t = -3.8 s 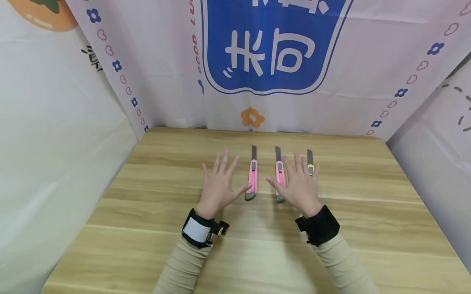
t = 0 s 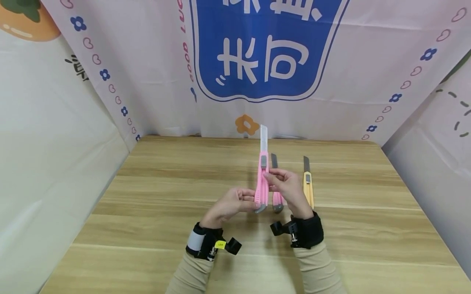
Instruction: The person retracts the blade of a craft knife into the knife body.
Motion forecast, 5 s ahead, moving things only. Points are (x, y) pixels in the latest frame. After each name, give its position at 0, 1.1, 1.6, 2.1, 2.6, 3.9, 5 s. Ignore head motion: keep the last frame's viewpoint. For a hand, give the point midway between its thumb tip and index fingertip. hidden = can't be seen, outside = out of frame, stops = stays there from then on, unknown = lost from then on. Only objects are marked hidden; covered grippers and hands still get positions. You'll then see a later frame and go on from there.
pink craft knife: (263, 179) (271, 192) stops
left hand: (253, 202) (261, 215) stops

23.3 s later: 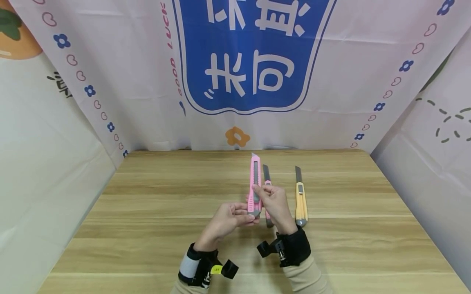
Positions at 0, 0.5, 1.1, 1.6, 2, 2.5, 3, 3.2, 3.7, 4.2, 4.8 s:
pink craft knife: (255, 185) (253, 186) (253, 185) (253, 184) (253, 184) (253, 183) (254, 183) (255, 182) (257, 181) (252, 184) (239, 186)
left hand: (247, 213) (246, 213) (246, 213) (245, 212) (245, 211) (246, 210) (247, 209) (249, 209) (246, 199) (244, 200) (234, 203)
right hand: (246, 188) (244, 189) (245, 190) (244, 190) (244, 190) (244, 188) (245, 187) (246, 187) (247, 186) (243, 187) (259, 182)

